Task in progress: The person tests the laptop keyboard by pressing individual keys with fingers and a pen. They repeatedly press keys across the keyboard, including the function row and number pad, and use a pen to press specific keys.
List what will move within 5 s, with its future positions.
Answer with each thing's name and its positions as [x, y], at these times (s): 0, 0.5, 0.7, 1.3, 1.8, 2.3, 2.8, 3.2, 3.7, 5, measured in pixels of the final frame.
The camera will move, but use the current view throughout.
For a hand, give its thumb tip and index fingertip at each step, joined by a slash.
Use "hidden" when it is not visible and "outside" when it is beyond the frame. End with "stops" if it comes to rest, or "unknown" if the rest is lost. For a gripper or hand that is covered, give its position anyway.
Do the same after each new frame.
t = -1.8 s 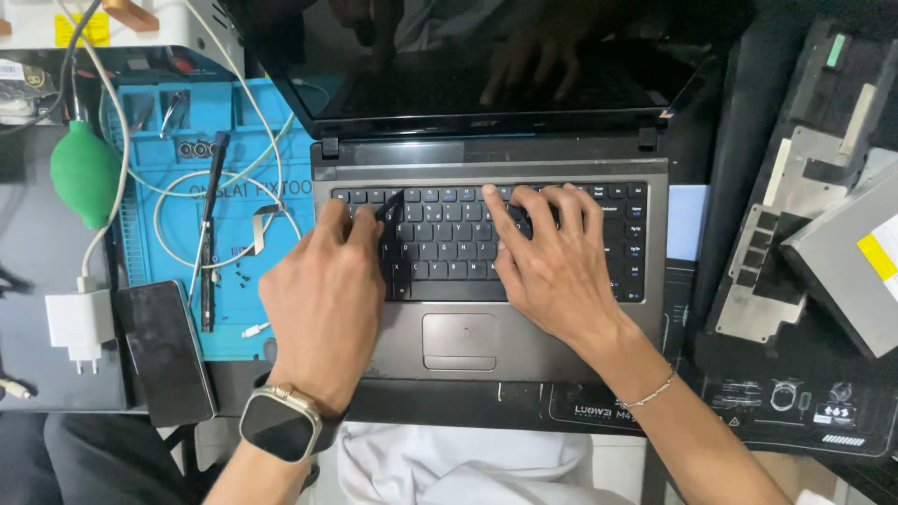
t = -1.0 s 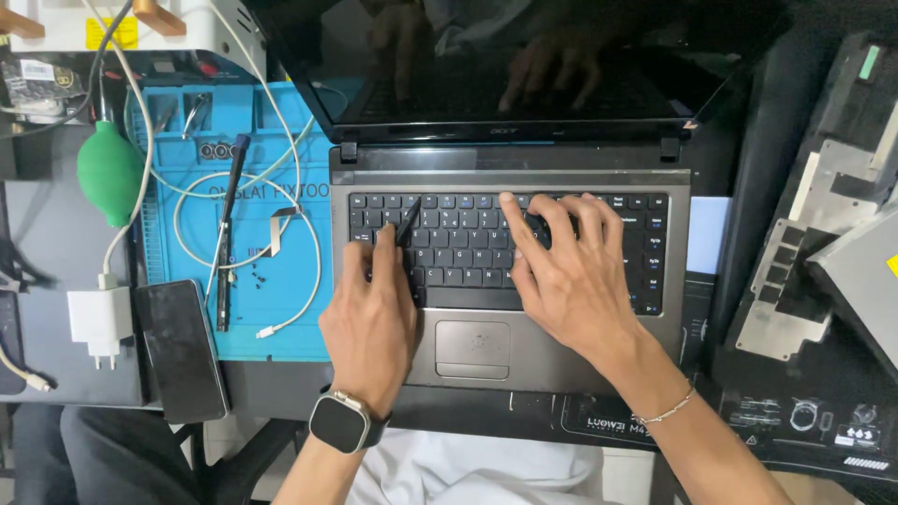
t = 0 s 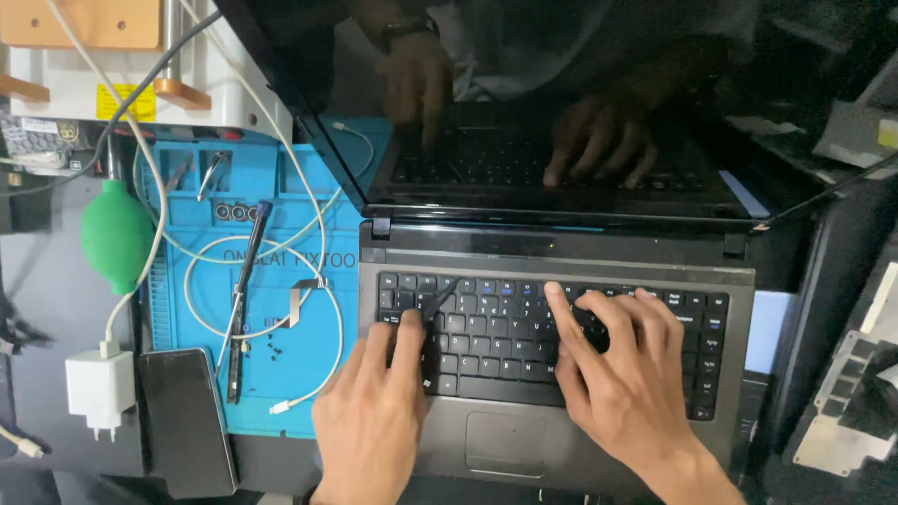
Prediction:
black pen-like plastic spudger: [435, 303] [441, 298] [443, 301] [446, 303] [447, 306] [445, 294] [458, 284] [463, 305] [453, 313] [467, 306]
left hand: [408, 369]/[408, 313] [403, 358]/[416, 285] [405, 365]/[418, 291] [424, 363]/[427, 296] [433, 344]/[431, 330] [397, 302]/[431, 275] [419, 281]/[443, 263] [425, 367]/[442, 318] [431, 377]/[443, 325] [453, 376]/[455, 338]
right hand: [568, 349]/[551, 291] [565, 352]/[550, 298] [567, 350]/[551, 296] [568, 351]/[548, 297] [564, 351]/[547, 297] [566, 345]/[553, 299] [557, 343]/[563, 303] [550, 337]/[565, 310] [547, 335]/[560, 302] [546, 337]/[557, 298]

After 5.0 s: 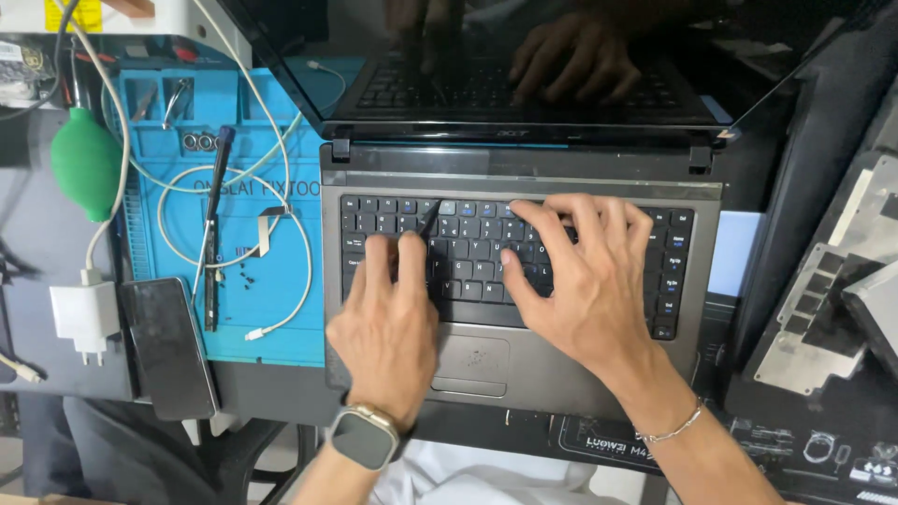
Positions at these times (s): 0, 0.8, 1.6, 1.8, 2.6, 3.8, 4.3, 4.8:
black pen-like plastic spudger: [427, 223] [424, 204] [447, 216] [443, 215] [447, 206] [494, 212] [483, 204] [488, 196]
left hand: [414, 295]/[412, 254] [392, 242]/[404, 218] [425, 253]/[434, 239] [426, 236]/[426, 231] [432, 219]/[421, 213] [474, 264]/[483, 232] [466, 214]/[458, 211] [465, 204]/[460, 198]
right hand: [508, 254]/[517, 211] [521, 255]/[519, 204] [520, 264]/[515, 215] [519, 265]/[513, 217] [516, 266]/[491, 206] [526, 275]/[513, 230] [522, 273]/[517, 213] [525, 272]/[520, 209]

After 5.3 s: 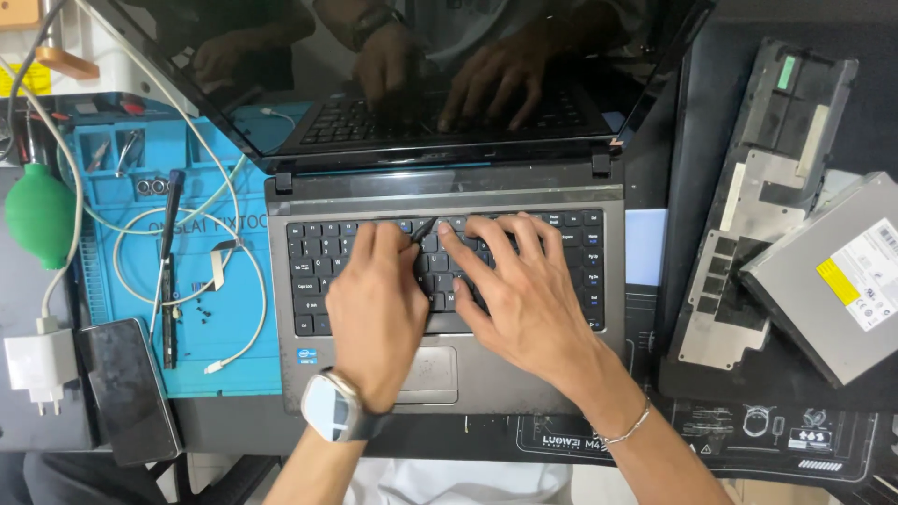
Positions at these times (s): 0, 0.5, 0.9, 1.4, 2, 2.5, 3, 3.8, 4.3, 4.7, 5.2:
black pen-like plastic spudger: [420, 233] [422, 233] [425, 229] [419, 218] [432, 234] [433, 233] [361, 257] [283, 235] [294, 236] [300, 237] [308, 239]
left hand: [407, 253]/[401, 251] [412, 247]/[404, 249] [415, 256]/[411, 252] [398, 227]/[391, 225] [422, 254]/[413, 244] [425, 252]/[418, 254] [345, 277]/[348, 264] [248, 282]/[262, 236] [274, 269]/[275, 255] [298, 219]/[275, 230] [289, 269]/[286, 244]
right hand: [459, 286]/[445, 229] [459, 287]/[445, 230] [460, 285]/[449, 230] [461, 286]/[445, 231] [469, 292]/[451, 239] [474, 294]/[458, 233] [468, 282]/[452, 224] [377, 292]/[360, 242] stops

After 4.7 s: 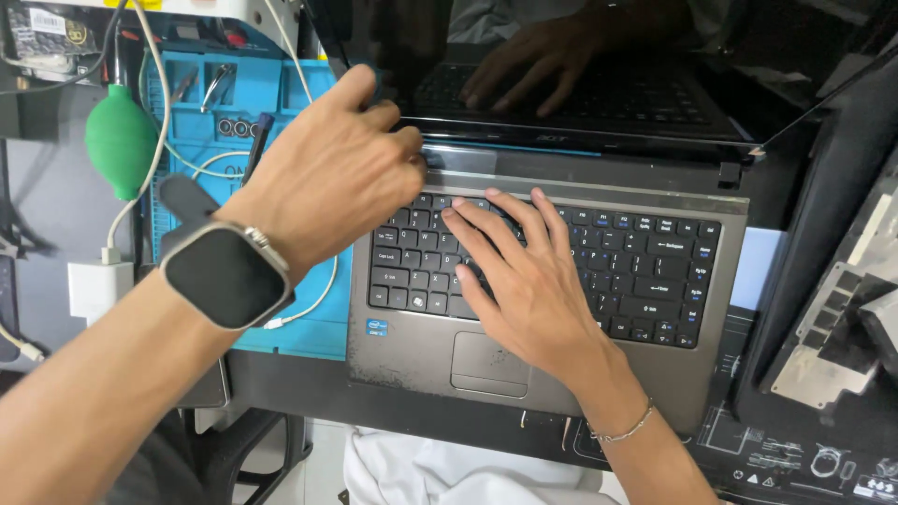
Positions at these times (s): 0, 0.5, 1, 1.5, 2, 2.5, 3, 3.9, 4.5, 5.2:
black pen-like plastic spudger: [387, 199] [394, 202] [395, 208] [388, 205] [435, 201] [439, 206] [437, 214] [438, 213] [367, 192] hidden
left hand: [388, 179]/[363, 188] [371, 231]/[371, 204] [380, 243]/[388, 212] [370, 234]/[372, 214] [404, 256]/[424, 192] [421, 244]/[433, 200] [431, 233]/[429, 224] [428, 237]/[427, 227] [326, 233]/[355, 188] [364, 192]/[356, 196]

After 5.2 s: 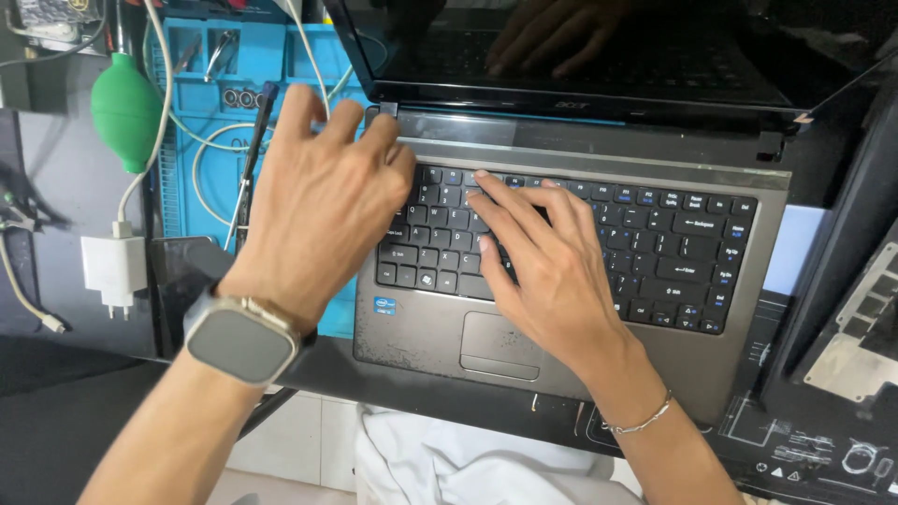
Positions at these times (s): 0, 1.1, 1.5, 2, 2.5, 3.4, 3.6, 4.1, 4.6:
black pen-like plastic spudger: hidden [321, 229] [331, 223] [342, 174] [360, 165] [370, 111] [386, 102] [394, 187] [384, 186]
left hand: [378, 169]/[369, 173] [324, 236]/[322, 225] [344, 229]/[340, 221] [345, 178]/[339, 159] [358, 171]/[369, 151] [356, 99]/[360, 89] [380, 82]/[371, 78] [368, 202]/[378, 180] [351, 235]/[359, 229]
right hand: [486, 241]/[474, 197] [482, 251]/[467, 215] [484, 250]/[471, 215] stops

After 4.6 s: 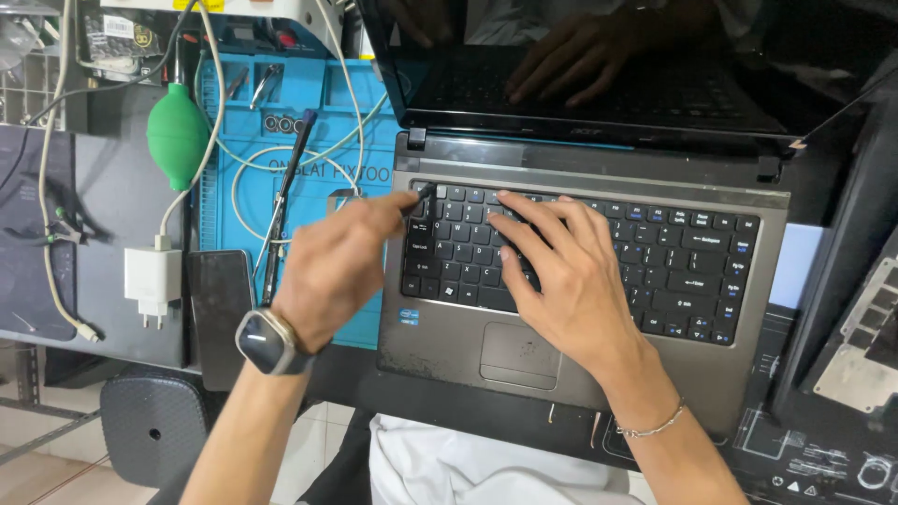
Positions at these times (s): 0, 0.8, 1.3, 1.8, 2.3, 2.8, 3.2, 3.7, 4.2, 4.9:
black pen-like plastic spudger: [420, 196] [420, 118] [386, 201] [366, 213] [323, 237] [340, 249] [371, 246] [307, 246] [324, 216] [355, 198]
left hand: [387, 240]/[396, 233] [415, 99]/[407, 88] [381, 201]/[376, 188] [335, 210]/[332, 203] [300, 234]/[293, 227] [331, 250]/[316, 244] [375, 241]/[361, 232] [304, 244]/[296, 236] [323, 215]/[322, 211] [351, 195]/[353, 190]

